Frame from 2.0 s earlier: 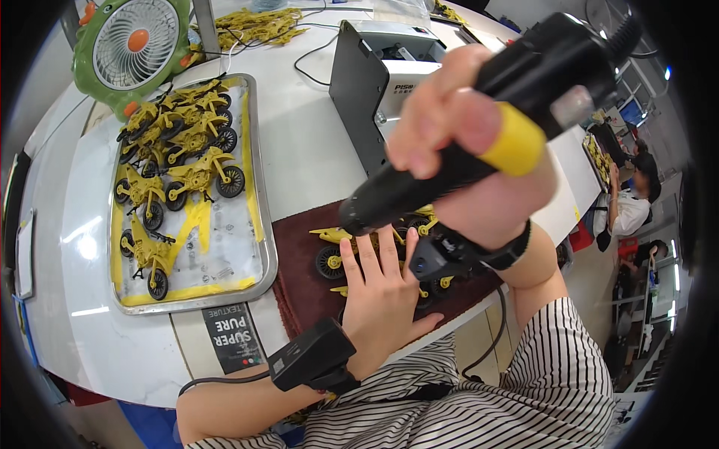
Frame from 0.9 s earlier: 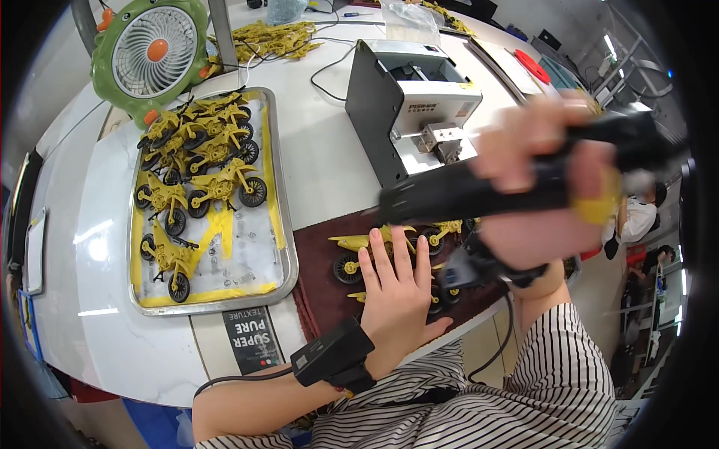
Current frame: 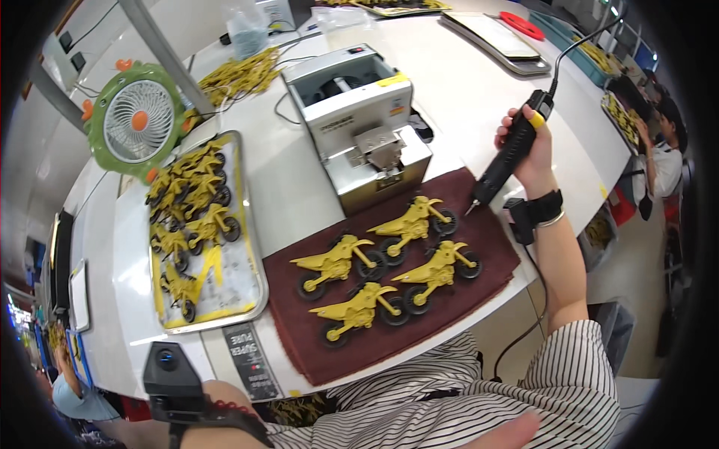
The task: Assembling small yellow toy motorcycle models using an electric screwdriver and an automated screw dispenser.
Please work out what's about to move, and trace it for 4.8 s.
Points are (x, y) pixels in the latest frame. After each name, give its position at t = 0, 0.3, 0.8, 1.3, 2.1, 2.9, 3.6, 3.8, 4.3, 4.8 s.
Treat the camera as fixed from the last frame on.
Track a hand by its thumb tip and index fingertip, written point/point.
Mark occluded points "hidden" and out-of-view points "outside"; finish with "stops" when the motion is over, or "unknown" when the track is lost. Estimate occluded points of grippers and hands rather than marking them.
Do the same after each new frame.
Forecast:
black electric screwdriver: (513, 148) (531, 156) (512, 150) (508, 149) (513, 149) (520, 152) (529, 157) (529, 154) (520, 156) (526, 155)
yellow toy motorcycle: (335, 262) (335, 262) (335, 262) (335, 262) (335, 262) (335, 262) (335, 262) (335, 262) (340, 258) (429, 223)
yellow toy motorcycle: (357, 311) (357, 311) (357, 311) (357, 311) (357, 311) (357, 311) (357, 311) (357, 311) (349, 312) (438, 276)
left hand: (326, 431)/(331, 336) (337, 402)/(325, 315) (318, 400)/(292, 317) (308, 400)/(278, 316) (313, 398)/(275, 312) (332, 404)/(291, 308) outside/(507, 389) outside/(543, 409) (360, 333)/(352, 278) (439, 300)/(435, 247)
right hand: (526, 107)/(512, 114) (546, 113)/(531, 117) (528, 108)/(514, 112) (529, 108)/(516, 112) (527, 108)/(514, 111) (533, 112)/(519, 112) (548, 119)/(533, 118) (548, 114)/(532, 112) (536, 113)/(521, 114) (539, 118)/(524, 115)

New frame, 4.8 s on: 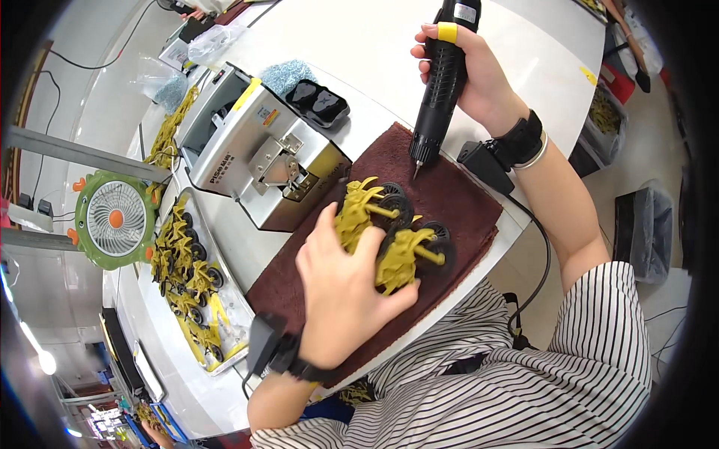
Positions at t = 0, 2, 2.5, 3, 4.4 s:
black electric screwdriver: (444, 81) (460, 60) (459, 72) (455, 82) (450, 82)
yellow toy motorcycle: (200, 278) (200, 278) (200, 278) (200, 278) (218, 288)
yellow toy motorcycle: (207, 337) (207, 337) (207, 337) (182, 326) (220, 299)
left hand: (404, 286)/(372, 238) (359, 416)/(337, 415) (210, 382)/(198, 374) (188, 334)/(175, 311) (222, 306)/(206, 278)
right hand: (434, 29)/(418, 36) (452, 9)/(436, 15) (451, 22)/(437, 27) (446, 26)/(436, 35) (443, 28)/(434, 37)

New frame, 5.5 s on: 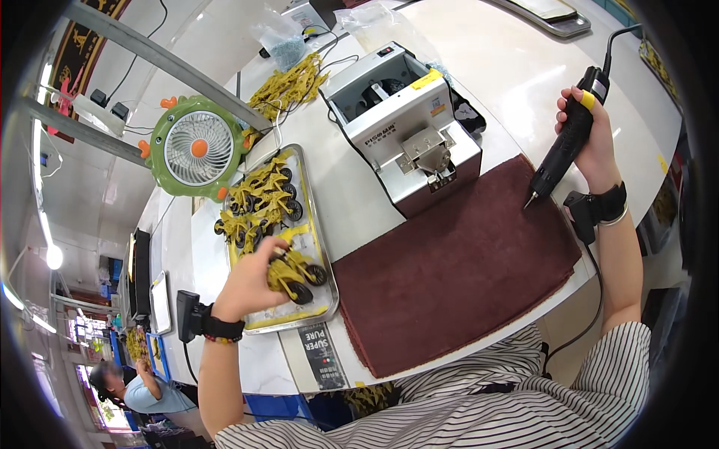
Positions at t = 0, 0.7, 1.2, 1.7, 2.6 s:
yellow toy motorcycle: (299, 267) (453, 235) (465, 222) stops
yellow toy motorcycle: (283, 277) (427, 236) (443, 263) (524, 284) (489, 269)
left hand: (287, 292)/(283, 248) (437, 266)/(425, 218) (458, 283)/(451, 225) (502, 298)/(506, 229) (488, 301)/(493, 229)

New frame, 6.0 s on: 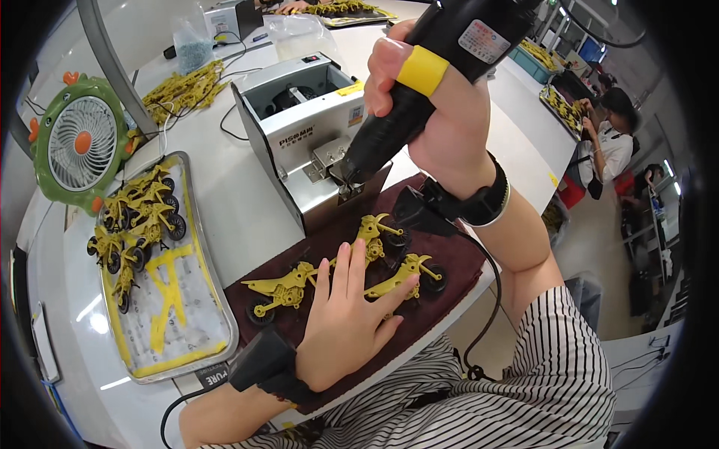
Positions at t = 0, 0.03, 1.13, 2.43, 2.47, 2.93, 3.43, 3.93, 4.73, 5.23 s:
black electric screwdriver: (425, 88) (423, 88) (469, 187) (448, 142) (443, 143) (454, 140) (421, 94) (496, 165) (478, 169) (412, 91)
left hand: (397, 317)/(416, 275) (397, 317)/(416, 275) (399, 322)/(386, 267) (398, 321)/(389, 258) (398, 321)/(389, 258) (394, 319)/(385, 258) (397, 319)/(388, 258) (396, 317)/(388, 257) (394, 318)/(385, 258) (452, 323)/(446, 247)
right hand: (387, 51)/(383, 43) (385, 53)/(382, 45) (399, 226)/(416, 193) (401, 146)/(411, 142) (396, 148)/(408, 143) (432, 131)/(417, 124) (395, 34)/(400, 36) (485, 156)/(482, 152) (463, 172)/(462, 153) (411, 14)/(410, 21)

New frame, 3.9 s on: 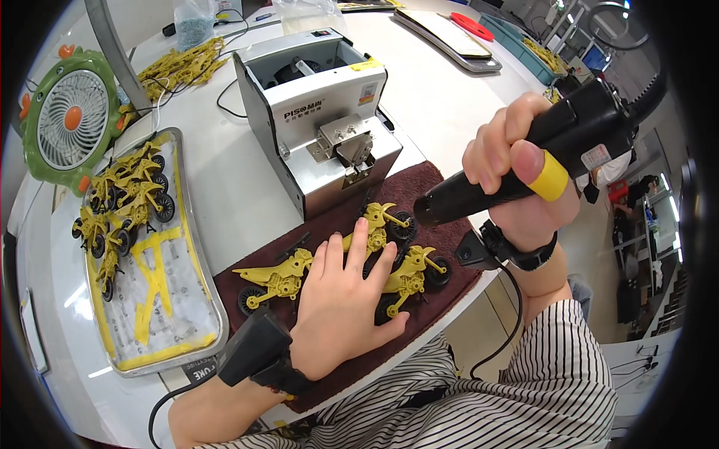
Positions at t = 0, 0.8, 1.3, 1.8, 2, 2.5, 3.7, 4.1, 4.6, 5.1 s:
black electric screwdriver: (528, 155) (505, 158) (451, 65) (507, 149) (497, 190) (458, 207) (442, 149) (408, 157) (492, 146) (479, 68)
left hand: (398, 312)/(393, 247) (395, 313)/(389, 249) (455, 320)/(454, 241) (446, 310)/(431, 244) unknown
right hand: (519, 144)/(513, 141) (491, 159)/(488, 141) outside (501, 159)/(482, 124) (440, 252)/(449, 189) (403, 282)/(413, 215) (426, 152)/(417, 123) (339, 204)/(359, 167) (590, 97)/(550, 87) (468, 28)/(455, 20)

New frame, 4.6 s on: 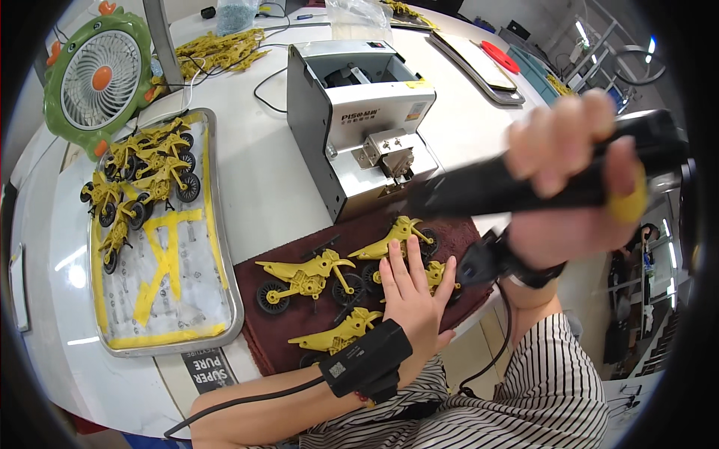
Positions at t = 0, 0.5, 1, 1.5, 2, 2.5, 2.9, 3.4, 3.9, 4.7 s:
black electric screwdriver: (539, 174) (529, 106) (565, 273) (553, 287) (540, 126) (559, 199) (546, 239) (551, 234) (533, 203) (520, 116)
left hand: (447, 328)/(447, 262) (420, 307)/(410, 287) (417, 310)/(402, 294) stops
right hand: (617, 146)/(588, 134) (527, 71)/(515, 61) (578, 307)/(578, 262) (529, 333)/(547, 292) (597, 70)/(580, 65) (595, 185)/(577, 173) (548, 259)/(546, 227) (530, 256)/(537, 225) (548, 273)/(532, 212) (528, 65)/(514, 69)

